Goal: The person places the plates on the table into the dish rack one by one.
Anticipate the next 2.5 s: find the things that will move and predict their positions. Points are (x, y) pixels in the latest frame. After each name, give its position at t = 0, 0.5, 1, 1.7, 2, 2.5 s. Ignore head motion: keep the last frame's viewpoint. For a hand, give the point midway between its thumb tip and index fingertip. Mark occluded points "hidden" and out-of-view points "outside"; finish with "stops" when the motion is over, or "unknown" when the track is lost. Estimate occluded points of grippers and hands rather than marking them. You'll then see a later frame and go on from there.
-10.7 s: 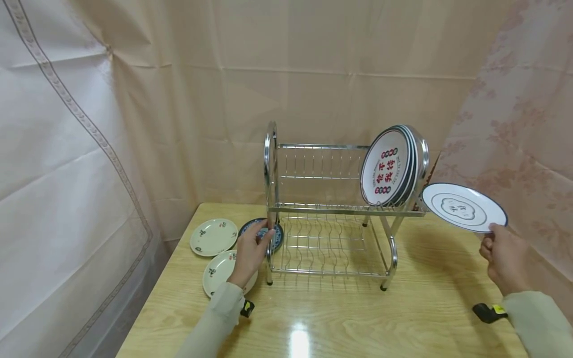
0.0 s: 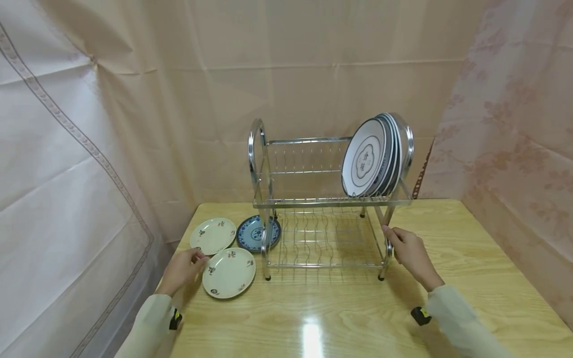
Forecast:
cream plate with floral motifs: (229, 272) (229, 272) (227, 273) (220, 262) (224, 258) (238, 260)
left hand: (209, 260) (208, 275) (206, 275) (198, 267) (202, 263) (214, 262)

